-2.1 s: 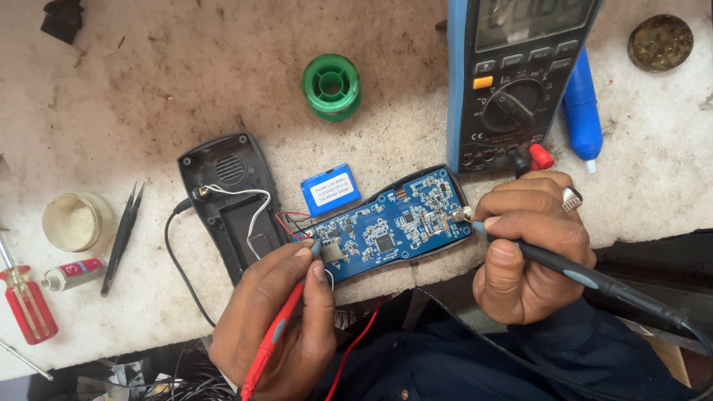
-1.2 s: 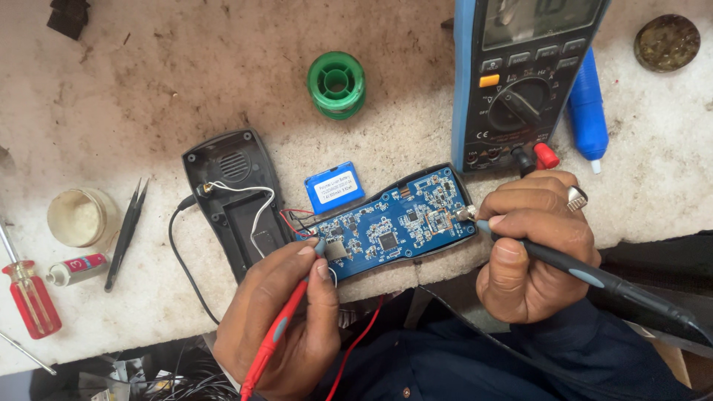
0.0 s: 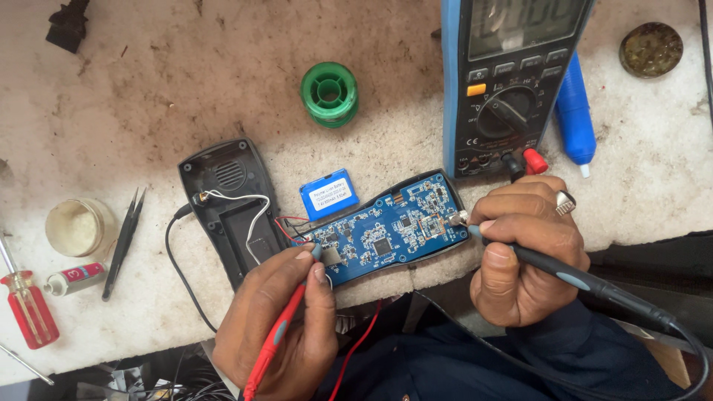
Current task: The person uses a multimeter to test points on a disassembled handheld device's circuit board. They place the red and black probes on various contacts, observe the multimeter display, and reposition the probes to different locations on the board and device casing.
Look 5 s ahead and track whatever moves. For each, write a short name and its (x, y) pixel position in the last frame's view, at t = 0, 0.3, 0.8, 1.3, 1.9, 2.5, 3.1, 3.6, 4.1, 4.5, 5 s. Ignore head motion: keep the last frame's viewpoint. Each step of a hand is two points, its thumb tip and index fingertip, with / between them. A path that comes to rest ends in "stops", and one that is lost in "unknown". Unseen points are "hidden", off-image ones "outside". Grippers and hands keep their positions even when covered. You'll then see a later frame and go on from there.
red multimeter probe: (280, 326) (280, 327) (279, 326) (263, 329) (266, 330) (267, 292) (258, 288) stops
left hand: (318, 265)/(304, 255) (319, 264)/(305, 257) (319, 262)/(305, 258) (309, 269)/(295, 262) (298, 270)/(282, 264) (311, 251)/(286, 249) (305, 252)/(283, 242) (306, 251)/(284, 240) (303, 253)/(284, 243) stops

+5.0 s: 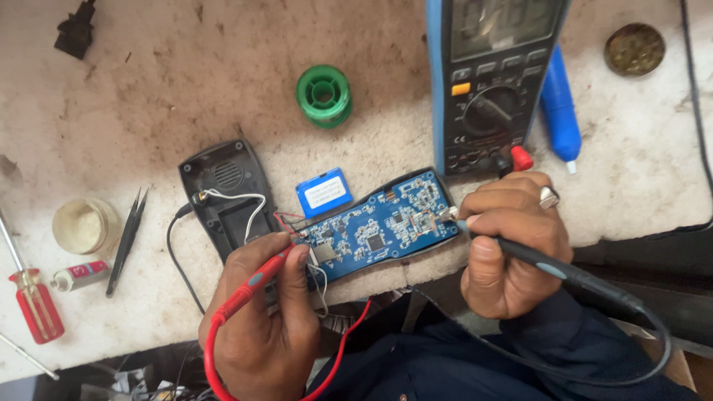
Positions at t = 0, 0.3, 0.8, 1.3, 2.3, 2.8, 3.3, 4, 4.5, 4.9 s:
red multimeter probe: (255, 280) (256, 276) (238, 323) (348, 268) (212, 258) (233, 258) (239, 265) (238, 275) stops
black multimeter probe: (535, 260) (522, 257) (534, 259) (580, 285) (409, 205) (400, 181) (397, 187) stops
handheld device front with blue circuit board: (373, 228) (373, 228) (373, 228) (388, 219) (284, 164) (296, 163) (295, 170) (300, 172) stops
left hand: (299, 252)/(283, 242) (297, 246)/(283, 234) (258, 292)/(234, 278) (360, 279)/(363, 233) (254, 203)/(248, 171) (294, 244)/(264, 186) (294, 243)/(266, 192) (294, 251)/(265, 203) (296, 248)/(275, 217) (294, 250)/(277, 221)
right hand: (477, 233)/(486, 219) (473, 231)/(482, 218) (485, 233)/(493, 214) (542, 237)/(556, 205) (342, 199)/(342, 140) (331, 189)/(333, 140) (331, 197)/(333, 149) (334, 197)/(336, 151) stops

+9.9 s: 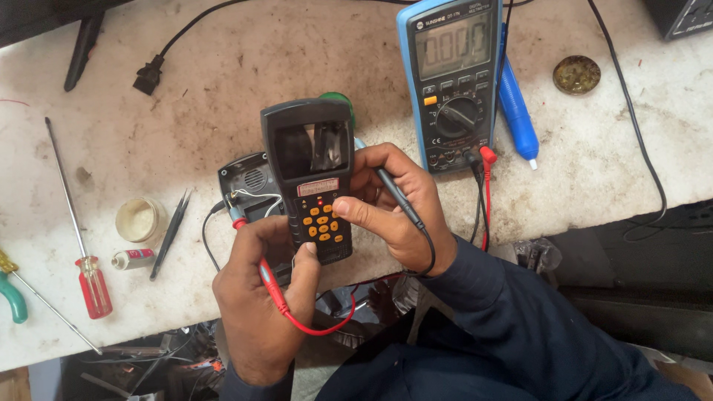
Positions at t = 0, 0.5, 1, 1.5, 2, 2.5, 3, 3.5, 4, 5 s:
red multimeter probe: (263, 266) (263, 265) (263, 265) (264, 264) (264, 263) (265, 264) (265, 263) (264, 262) (264, 262) (205, 231)
black charging cable with barrel plug: (206, 245) (206, 245) (206, 245) (206, 245) (206, 245) (206, 245) (206, 245) (206, 245) (206, 245) (234, 294)
left hand: (307, 246)/(291, 224) (307, 245)/(292, 223) (308, 245)/(290, 223) (308, 245)/(292, 223) (308, 245)/(290, 226) (307, 244)/(291, 224) (307, 245)/(291, 225) (308, 245)/(292, 225) (307, 244)/(291, 224) (235, 217)/(224, 208)

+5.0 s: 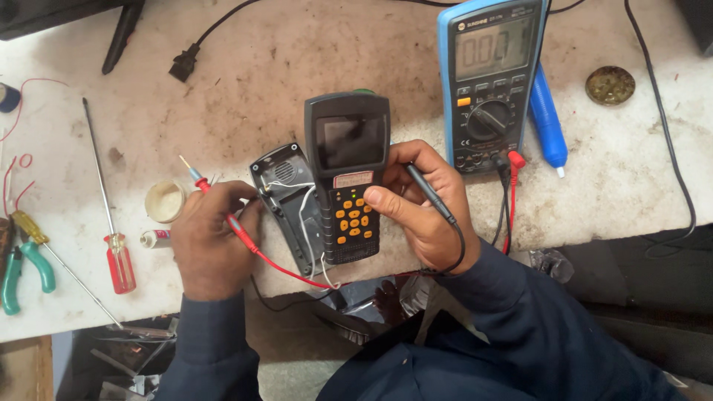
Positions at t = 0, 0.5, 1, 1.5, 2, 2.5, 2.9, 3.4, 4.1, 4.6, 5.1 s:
red multimeter probe: (228, 217) (231, 223) (227, 217) (238, 220) (265, 267) (286, 253) (289, 255) (285, 257) stops
black plastic back cover: (294, 208) (295, 218) (290, 200) (293, 204) (288, 195) stops
black charging cable with barrel plug: (253, 281) (255, 286) (253, 278) (254, 282) (240, 240) stops
left hand: (258, 206)/(248, 196) (257, 212)/(253, 207) (253, 205)/(247, 193) (257, 206)/(257, 192) (303, 238)/(293, 218) (333, 239)/(315, 214) stops

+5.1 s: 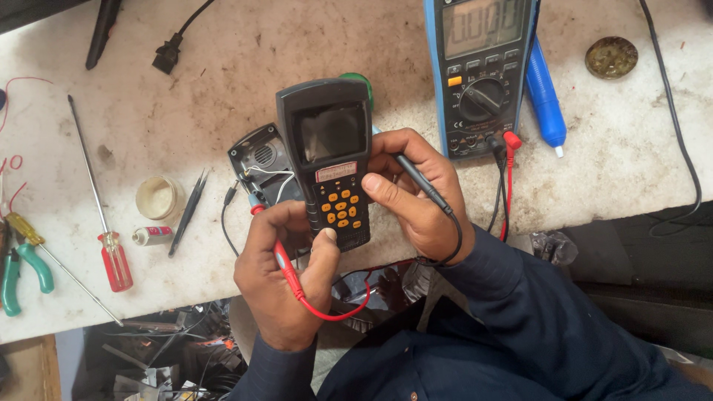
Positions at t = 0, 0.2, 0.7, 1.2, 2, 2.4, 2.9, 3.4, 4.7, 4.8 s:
red multimeter probe: (278, 251) (279, 251) (335, 270) (334, 301) (300, 278) (309, 263) (300, 288) (355, 294) (345, 295) (348, 292)
black multimeter probe: (423, 184) (423, 184) (441, 197) (447, 195) (457, 193) (455, 189) (454, 189) (453, 187) (462, 200) (461, 202)
handheld device front with blue circuit board: (331, 168) (331, 168) (392, 158) (394, 156) (404, 156) (401, 155) (397, 156) (397, 155) (387, 159) (386, 160)
blue battery pack: hidden hidden (331, 175) (348, 186) (352, 191) (349, 195) (350, 199) stops
left hand: (325, 231)/(307, 209) (326, 233)/(308, 208) (362, 237)/(354, 218) (386, 251)/(366, 245) (341, 251)/(326, 240) (339, 247)/(338, 237) (335, 253)/(325, 246) (396, 261)/(379, 249) (389, 252)/(381, 243) (390, 249)/(384, 237)
right hand: (370, 183)/(364, 150) (370, 184)/(365, 151) (410, 205)/(364, 134) (449, 136)/(362, 132) (399, 179)/(369, 140) (397, 177)/(366, 143) (394, 177)/(364, 146) (395, 176)/(363, 146) (418, 154)/(363, 151) (412, 158)/(361, 153)

